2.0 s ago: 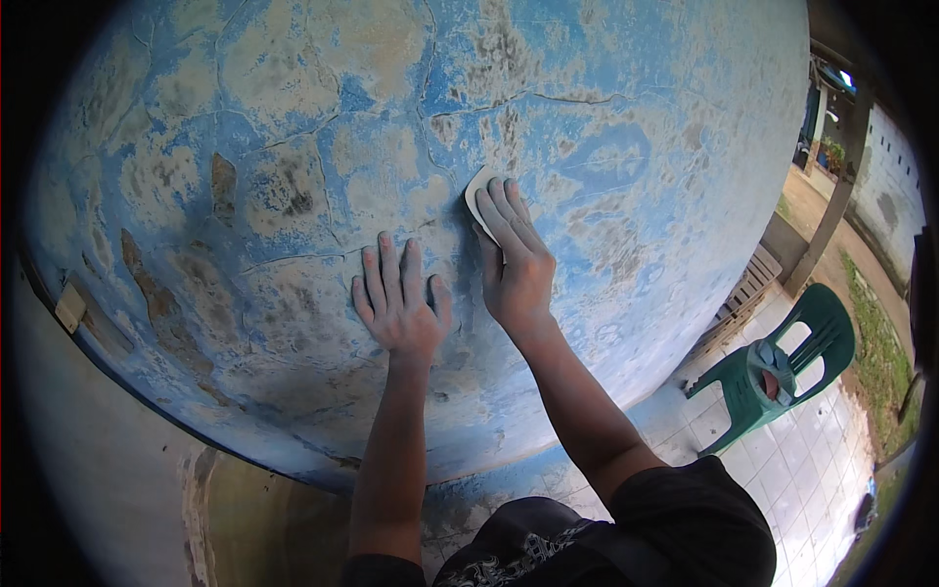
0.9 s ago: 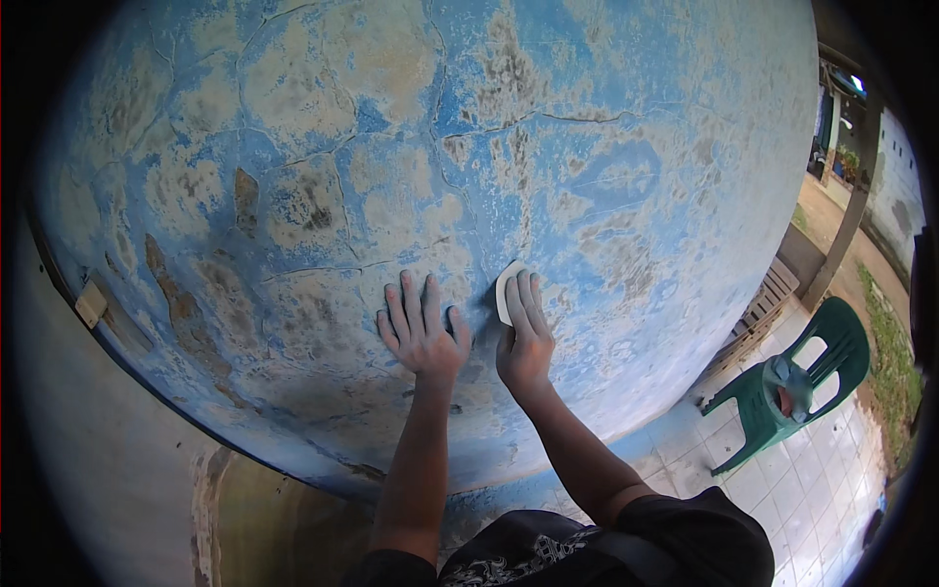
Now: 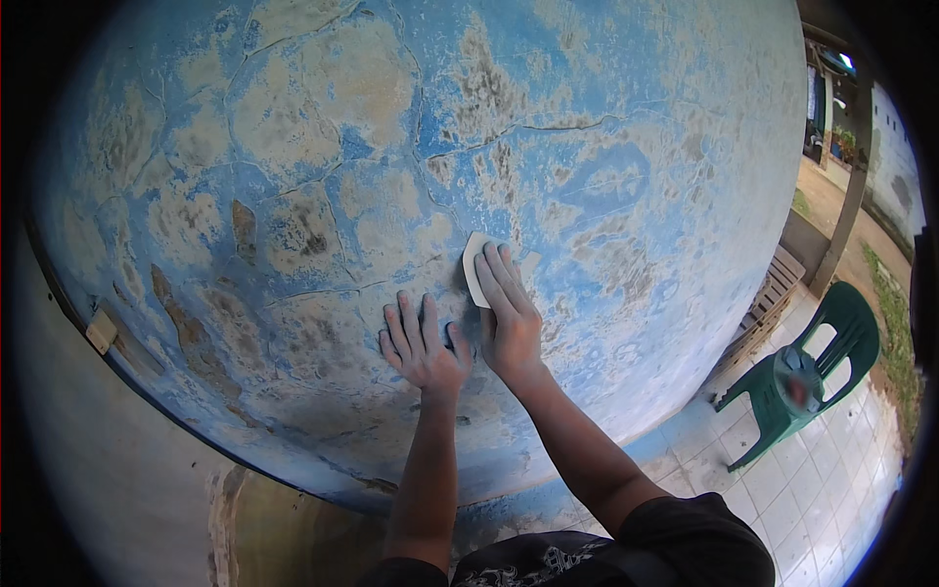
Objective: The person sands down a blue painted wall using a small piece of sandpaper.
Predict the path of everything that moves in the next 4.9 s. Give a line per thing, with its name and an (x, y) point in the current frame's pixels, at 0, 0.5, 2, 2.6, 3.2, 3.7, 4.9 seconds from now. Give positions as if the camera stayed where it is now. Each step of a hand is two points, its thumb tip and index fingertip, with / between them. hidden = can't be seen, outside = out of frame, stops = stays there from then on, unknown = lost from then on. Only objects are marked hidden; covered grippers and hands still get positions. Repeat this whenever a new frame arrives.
small sandpaper sheet: (480, 269) (478, 261) (487, 240) (497, 228) (492, 251) (495, 233) (528, 358)
right hand: (492, 302)/(481, 263) (487, 295)/(484, 252) (492, 269)/(488, 226) (506, 265)/(498, 228) (505, 279)/(495, 242) (501, 268)/(490, 228) (541, 339)/(538, 332)

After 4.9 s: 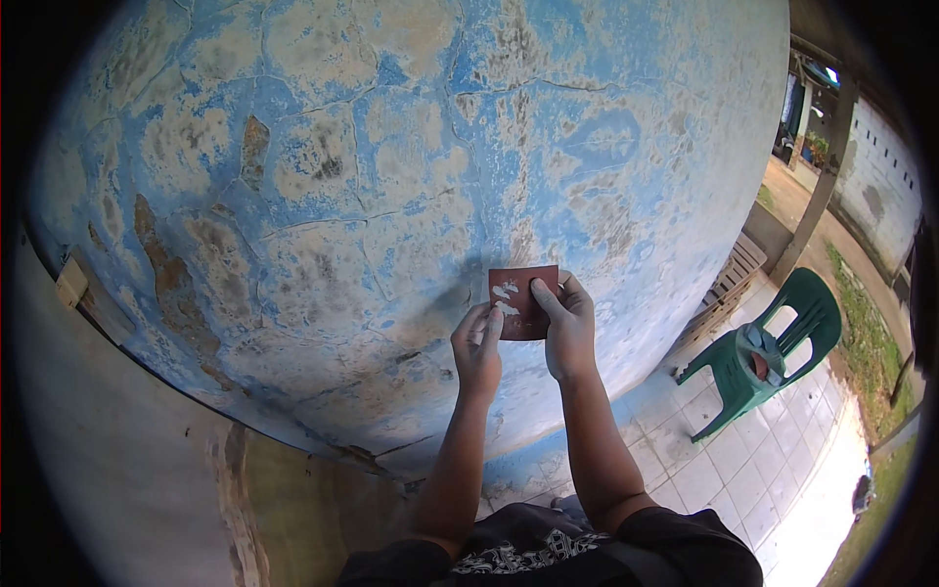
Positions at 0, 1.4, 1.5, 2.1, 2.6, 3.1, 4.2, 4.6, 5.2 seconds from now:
small sandpaper sheet: (522, 302) (558, 305) (563, 305) (541, 319) (515, 291) (463, 204) (452, 236) (469, 244) (461, 194)
left hand: (495, 309)/(501, 302) (542, 297)/(537, 290) (546, 293)/(541, 293) (522, 299)/(527, 299) (521, 303)/(513, 279) (467, 222)/(463, 185) (459, 258)/(458, 217) (473, 258)/(469, 225) (471, 222)/(471, 182)
right hand: (537, 282)/(533, 275) (569, 266)/(561, 283) (570, 268)/(563, 281) (538, 297)/(542, 304) (533, 262)/(528, 276) (550, 164)/(558, 131) (553, 200)/(552, 176) (555, 205)/(554, 182) (546, 202)/(558, 173)

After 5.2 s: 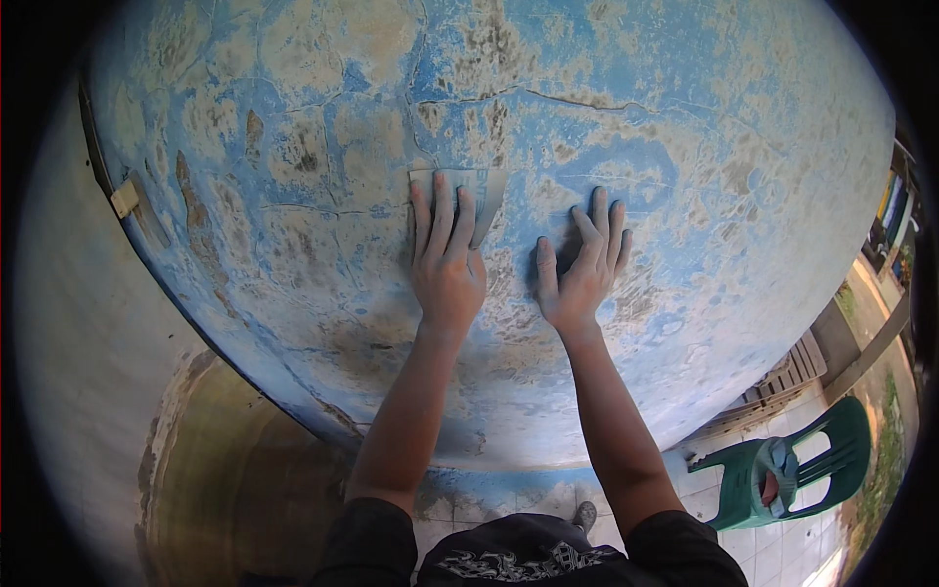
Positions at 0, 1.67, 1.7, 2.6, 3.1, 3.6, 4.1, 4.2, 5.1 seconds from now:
small sandpaper sheet: (456, 207) (473, 213) (473, 230) (459, 194) (509, 225) (479, 201) (413, 147) (455, 181) (472, 194)
left hand: (464, 238)/(467, 197) (475, 234)/(473, 184) (479, 248)/(476, 201) (474, 232)/(475, 183) (492, 244)/(507, 198) (457, 224)/(476, 182) (435, 191)/(448, 154) (450, 220)/(464, 186) (481, 238)/(482, 190)
right hand: (546, 238)/(573, 208) (552, 209)/(550, 182) (555, 215)/(554, 187) (560, 238)/(570, 207) unknown

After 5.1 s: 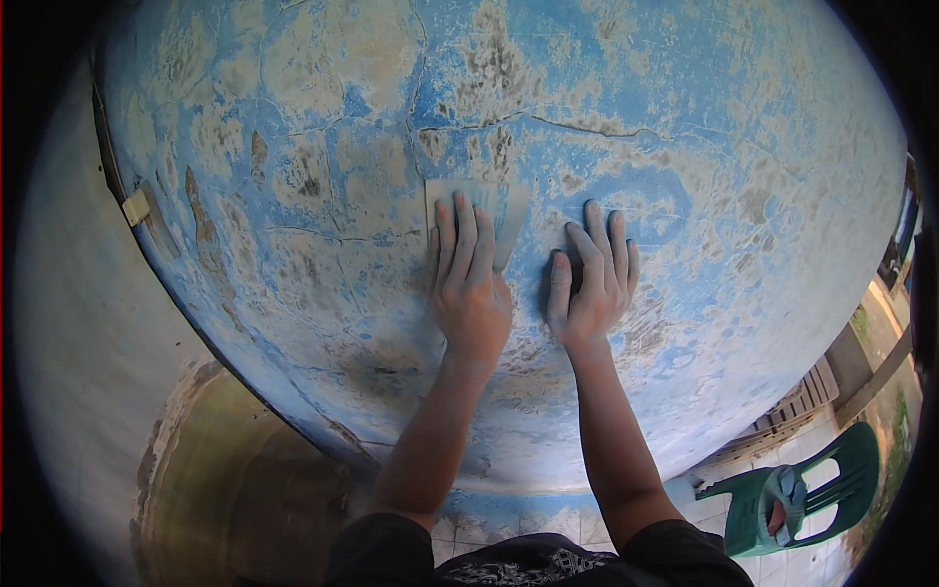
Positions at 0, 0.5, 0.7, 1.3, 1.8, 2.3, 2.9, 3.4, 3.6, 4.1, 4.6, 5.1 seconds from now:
small sandpaper sheet: (474, 222) (469, 246) (472, 294) (436, 245) (457, 265) (466, 271) (475, 258) (471, 289) (464, 226) (470, 266) (455, 241) (461, 262)
left hand: (483, 266)/(484, 217) (487, 287)/(474, 240) (484, 317)/(470, 274) (455, 266)/(436, 233) (474, 292)/(465, 253) (476, 292)/(470, 255) (479, 282)/(475, 240) (481, 312)/(477, 272) (473, 259)/(472, 213) (476, 292)/(477, 247) (466, 266)/(466, 222) (470, 286)/(467, 243)
right hand: (563, 252)/(570, 224) (556, 266)/(557, 247) (550, 267)/(550, 252) (550, 270)/(549, 267) (552, 267)/(554, 263) (533, 272)/(539, 236) (519, 276)/(585, 207) (528, 327)/(577, 237) (528, 334)/(572, 240) unknown

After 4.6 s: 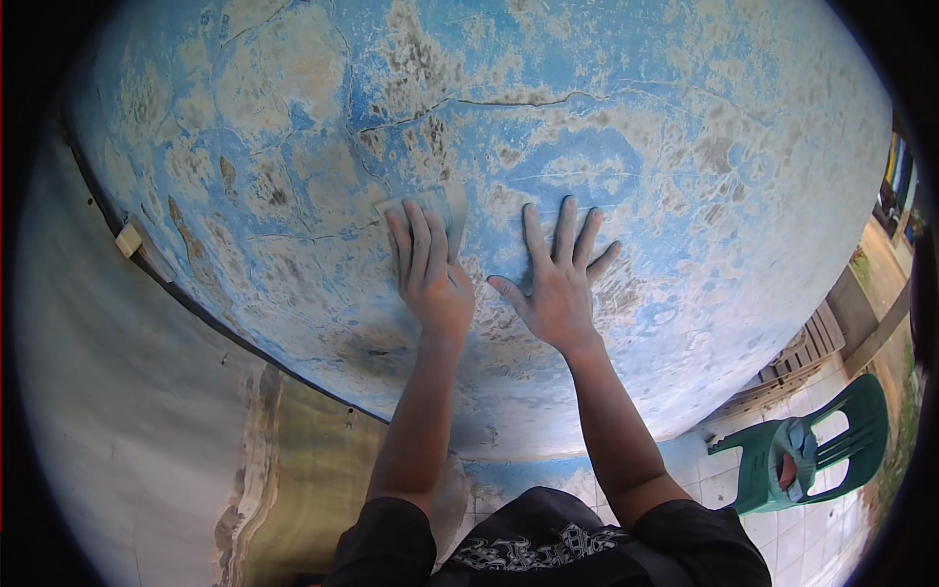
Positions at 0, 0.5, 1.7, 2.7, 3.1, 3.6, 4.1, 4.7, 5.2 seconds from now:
small sandpaper sheet: (425, 225) (434, 243) (404, 172) (422, 141) (440, 171) (441, 166) (432, 164) (409, 158) (419, 168)
left hand: (439, 246)/(433, 206) (446, 264)/(437, 225) (432, 216)/(417, 171) (438, 196)/(433, 144) (450, 216)/(447, 166) (448, 213)/(447, 161) (441, 210)/(437, 157) (423, 205)/(416, 153) (436, 215)/(431, 163)

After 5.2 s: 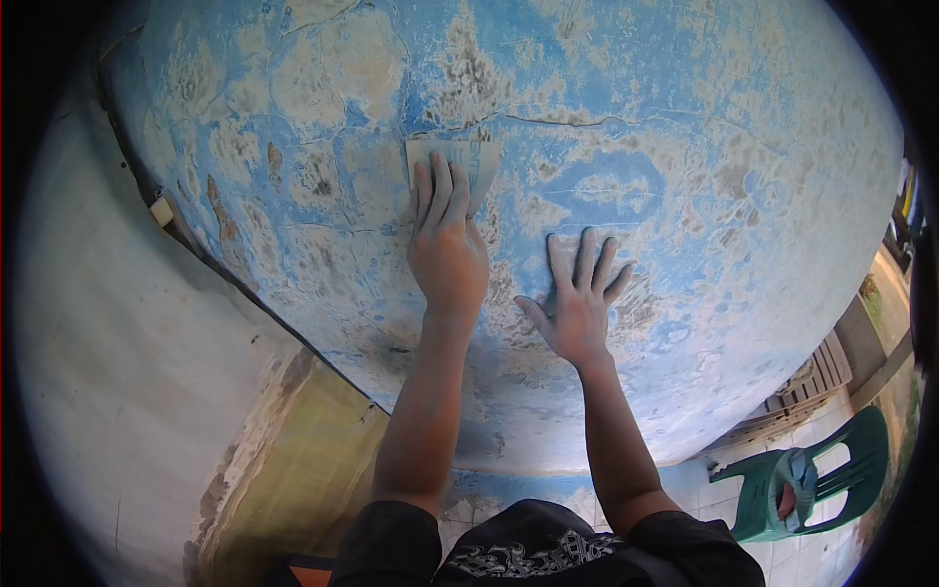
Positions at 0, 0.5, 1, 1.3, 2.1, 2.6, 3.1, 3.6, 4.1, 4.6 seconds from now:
small sandpaper sheet: (452, 176) (444, 186) (450, 182) (459, 228) (458, 226) (445, 197) (437, 154) (455, 157) (467, 193) (465, 181)
left hand: (464, 222)/(464, 172) (455, 231)/(453, 185) (467, 228)/(457, 179) (475, 254)/(463, 213) (475, 260)/(464, 218) (462, 235)/(445, 195) (456, 198)/(442, 158) (472, 202)/(462, 159) (470, 233)/(469, 189) (468, 226)/(470, 180)
right hand: (522, 297)/(551, 238) (520, 225)/(530, 169) (555, 238)/(565, 217) (558, 238)/(564, 221) (561, 243)/(558, 233) (559, 249)/(554, 243) (561, 250)/(557, 244) stops

